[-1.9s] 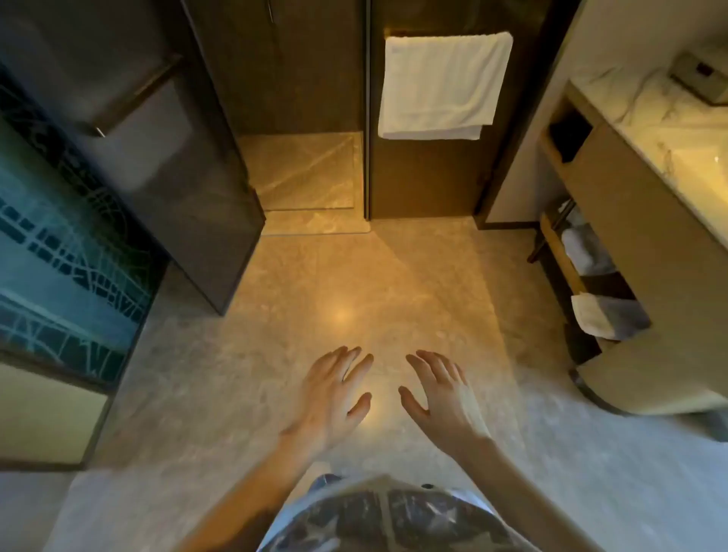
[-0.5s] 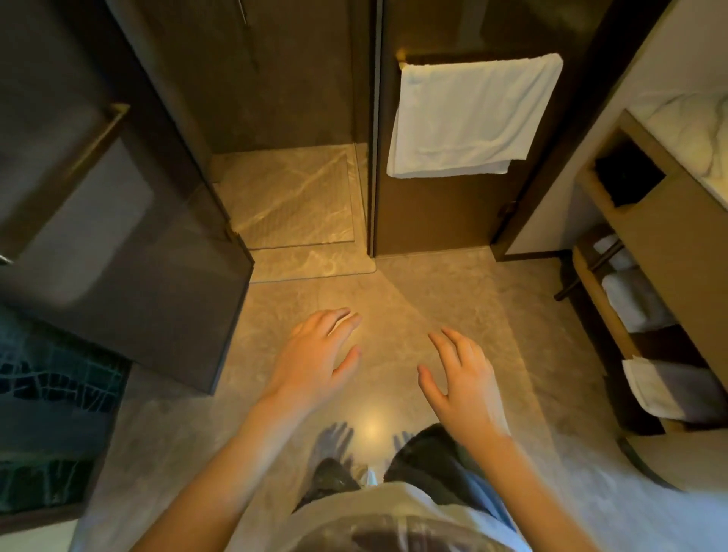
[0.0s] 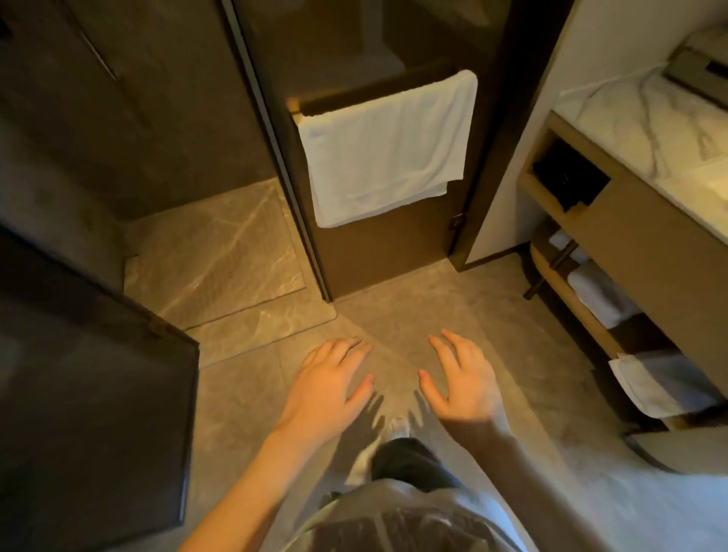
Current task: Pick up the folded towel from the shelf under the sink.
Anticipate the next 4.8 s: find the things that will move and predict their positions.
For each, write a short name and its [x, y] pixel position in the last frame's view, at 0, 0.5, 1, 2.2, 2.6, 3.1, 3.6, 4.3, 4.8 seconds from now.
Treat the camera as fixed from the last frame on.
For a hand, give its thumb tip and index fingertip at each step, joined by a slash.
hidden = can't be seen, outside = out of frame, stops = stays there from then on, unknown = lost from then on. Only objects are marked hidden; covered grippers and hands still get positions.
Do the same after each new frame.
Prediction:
white towel with small label: [662, 384] [662, 384] [662, 384] [662, 384] [662, 384] [662, 384] [662, 384] [651, 386] [634, 402]
left hand: [372, 374]/[370, 346] [443, 251]/[448, 240] [524, 218]/[540, 220] outside [704, 368]/[719, 357] [602, 387]/[615, 379] [624, 380]/[635, 364] [624, 374]/[633, 362] [613, 394]/[629, 379]
right hand: [424, 371]/[435, 346] [484, 254]/[499, 243] [562, 272]/[589, 277] outside outside [612, 409]/[627, 411] [638, 407]/[660, 404] [645, 407]/[661, 407] [633, 419]/[654, 416]

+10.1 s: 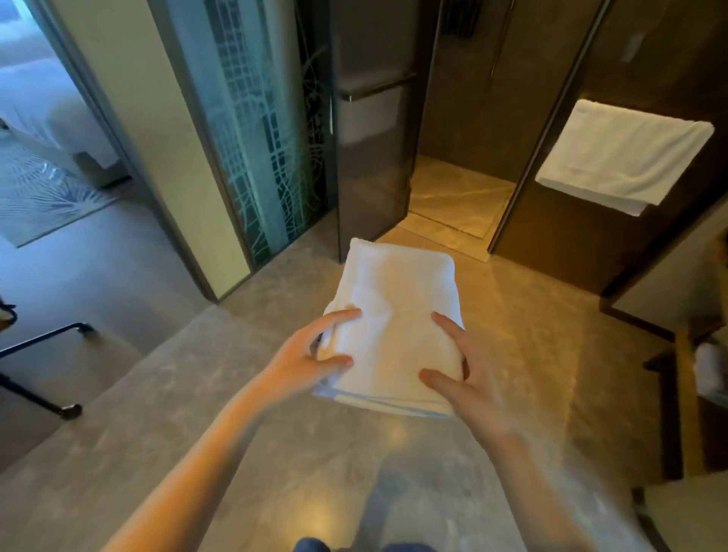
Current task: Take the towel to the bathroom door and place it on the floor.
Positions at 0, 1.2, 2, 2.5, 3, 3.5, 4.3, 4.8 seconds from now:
white towel with small label: [395, 326] [378, 206] [419, 168] [452, 146] [458, 151] [459, 177] [440, 269] [440, 274]
left hand: [354, 355]/[360, 312] [341, 186]/[348, 158] [385, 137]/[395, 119] [430, 115]/[438, 99] [439, 120]/[446, 108] [446, 149]/[452, 139] [430, 255]/[434, 248] [432, 257]/[435, 248]
right hand: [421, 377]/[432, 319] [380, 196]/[387, 164] [411, 142]/[423, 119] [458, 123]/[467, 100] [464, 123]/[473, 104] [467, 154]/[475, 139] [443, 262]/[448, 253] [448, 257]/[454, 251]

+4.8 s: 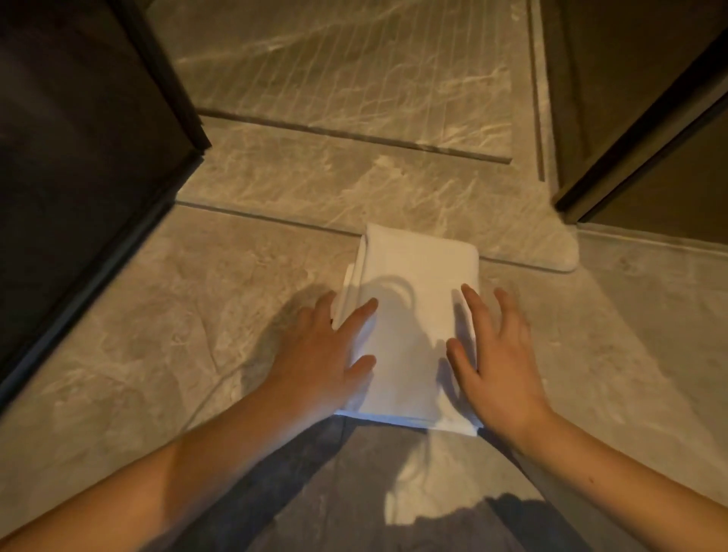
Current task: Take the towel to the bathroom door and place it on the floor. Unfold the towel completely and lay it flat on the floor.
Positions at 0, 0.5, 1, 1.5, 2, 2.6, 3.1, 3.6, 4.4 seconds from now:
white towel with small label: [412, 329] [412, 329] [412, 329] [412, 329] [410, 341] [411, 342] [458, 352] [456, 353] [468, 383]
left hand: [371, 356]/[374, 299] [406, 326]/[406, 282] [386, 334]/[389, 282] [369, 319]/[378, 281] [367, 257]/[398, 287] [379, 368]/[390, 296] [377, 376]/[384, 295] [374, 364]/[384, 286] [410, 394]/[423, 352]
right hand: [451, 337]/[468, 288] [413, 321]/[425, 277] [408, 344]/[418, 296] [406, 343]/[419, 291] [337, 370]/[328, 324] [413, 356]/[405, 284] [582, 377]/[587, 307] [582, 390]/[582, 331] [487, 388]/[489, 342]

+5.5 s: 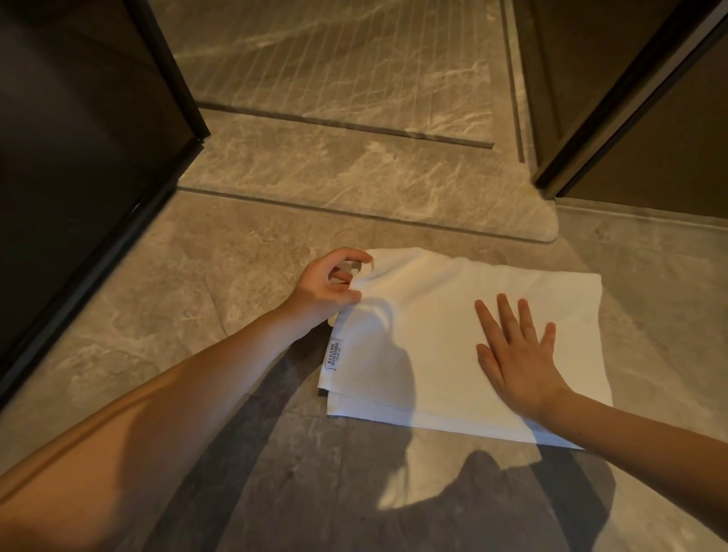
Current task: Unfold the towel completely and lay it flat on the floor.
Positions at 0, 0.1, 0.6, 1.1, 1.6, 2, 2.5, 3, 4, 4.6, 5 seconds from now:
white towel with small label: [461, 347] [462, 347] [452, 345] [427, 361] [505, 363] [502, 354] [502, 360] [502, 364] [511, 374] stops
left hand: [355, 298]/[369, 264] [350, 300]/[362, 266] [379, 347]/[380, 302] [380, 343]/[393, 310] [481, 377]/[488, 328] [486, 290]/[506, 261] [485, 288]/[504, 259] [485, 290]/[501, 260] [536, 247]/[561, 249] [515, 282]/[517, 259] [500, 268]/[504, 254]
right hand: [483, 344]/[484, 303] [482, 344]/[483, 303] [474, 329]/[457, 289] [430, 315]/[424, 278] [527, 340]/[517, 298] [542, 274]/[552, 236] [560, 271]/[569, 249] [564, 292]/[550, 278] [505, 324]/[475, 298] [513, 329]/[469, 292] [521, 364]/[488, 318]

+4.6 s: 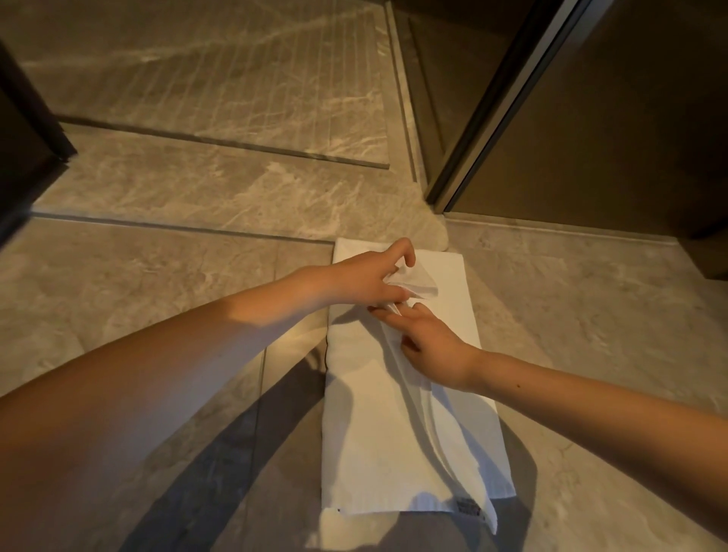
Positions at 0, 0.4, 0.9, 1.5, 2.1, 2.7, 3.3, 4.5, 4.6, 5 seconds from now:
white towel with small label: [407, 378] [407, 376] [406, 377] [309, 357] [302, 369] [295, 377] [292, 382] [389, 411] [402, 425] [406, 441]
left hand: [407, 292]/[407, 269] [394, 279]/[395, 266] [358, 266]/[385, 236] [152, 254]/[179, 205] [224, 319]/[225, 282] [192, 471]/[165, 409] [219, 353]/[239, 311] [345, 417]/[372, 383] [361, 419]/[387, 385] [376, 438]/[399, 395]
right hand: [410, 336]/[368, 304] [420, 368]/[388, 328] [395, 354]/[362, 306] [168, 345]/[133, 295] [276, 317]/[275, 281] [254, 349]/[225, 321] [259, 357]/[261, 300] [417, 428]/[426, 386] [432, 441]/[444, 400] [470, 493]/[485, 449]

